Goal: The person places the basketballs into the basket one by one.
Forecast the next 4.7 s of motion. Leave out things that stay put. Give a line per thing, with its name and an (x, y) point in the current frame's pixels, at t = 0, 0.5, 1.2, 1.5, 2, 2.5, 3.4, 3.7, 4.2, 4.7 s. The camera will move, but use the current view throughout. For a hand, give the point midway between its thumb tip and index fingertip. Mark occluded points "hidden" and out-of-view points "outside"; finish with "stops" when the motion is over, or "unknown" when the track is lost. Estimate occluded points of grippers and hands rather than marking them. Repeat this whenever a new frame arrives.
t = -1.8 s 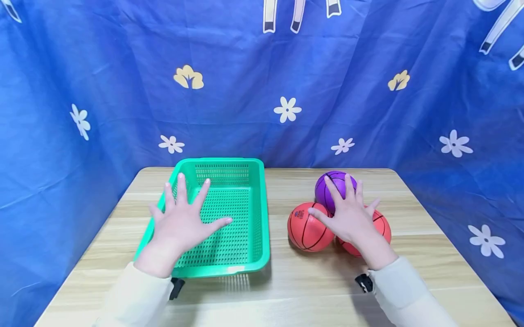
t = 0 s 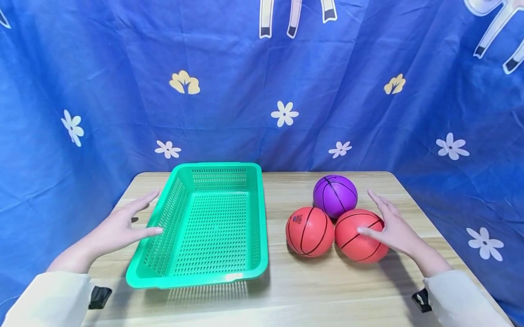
red mini basketball: (362, 236) (362, 236) (367, 240) (370, 241) (381, 209) (348, 183) (256, 166) (233, 166) (211, 170) (203, 185)
left hand: (145, 208) (141, 217) (139, 220) stops
right hand: (352, 210) (353, 218) (358, 228) (361, 229) (377, 198) (347, 173) (252, 152) (227, 152) (203, 157) (193, 172)

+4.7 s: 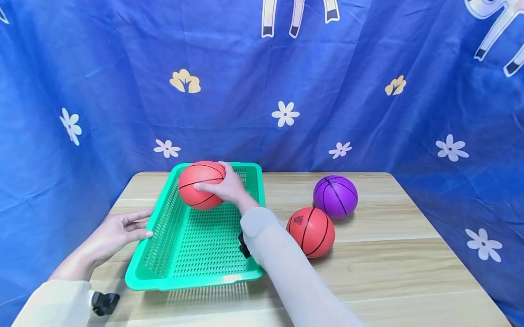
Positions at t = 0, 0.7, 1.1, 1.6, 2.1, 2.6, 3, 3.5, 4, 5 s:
purple mini basketball: (335, 197) (335, 197) (335, 197) (335, 197) (335, 197) (335, 197) (335, 197) (335, 197) (337, 195) (342, 160)
right hand: (193, 172) (192, 182) (193, 182) (198, 168) (240, 138) (288, 133) (310, 144) (327, 168) (329, 187) (332, 153)

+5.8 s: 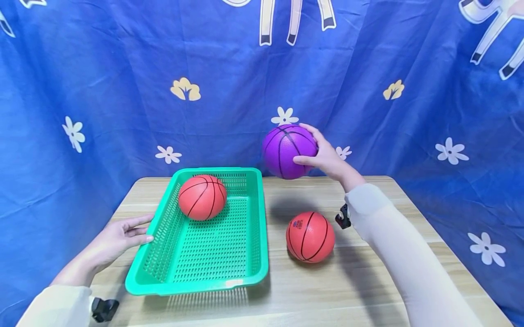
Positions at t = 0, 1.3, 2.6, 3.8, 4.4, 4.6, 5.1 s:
purple mini basketball: (290, 152) (186, 219) (187, 250) (198, 248) stops
right hand: (283, 141) (172, 205) (163, 241) (184, 192) (231, 166) (251, 164) (290, 172)

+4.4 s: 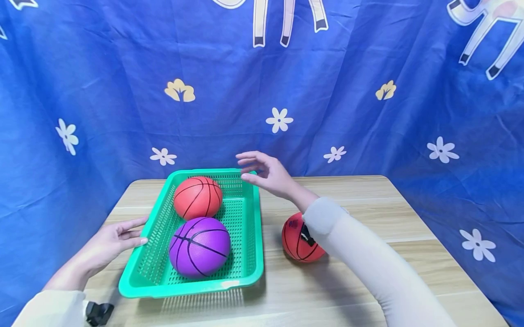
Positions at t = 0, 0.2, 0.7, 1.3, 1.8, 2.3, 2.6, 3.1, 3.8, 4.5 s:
red mini basketball with black logo: (305, 238) (305, 238) (305, 238) (305, 238) (303, 237) (304, 240) (300, 224) (280, 192) (244, 185) (229, 197)
right hand: (226, 167) (245, 165) (285, 172) (300, 206) (299, 226) (297, 228) (297, 213) (280, 183) (239, 179) (218, 193)

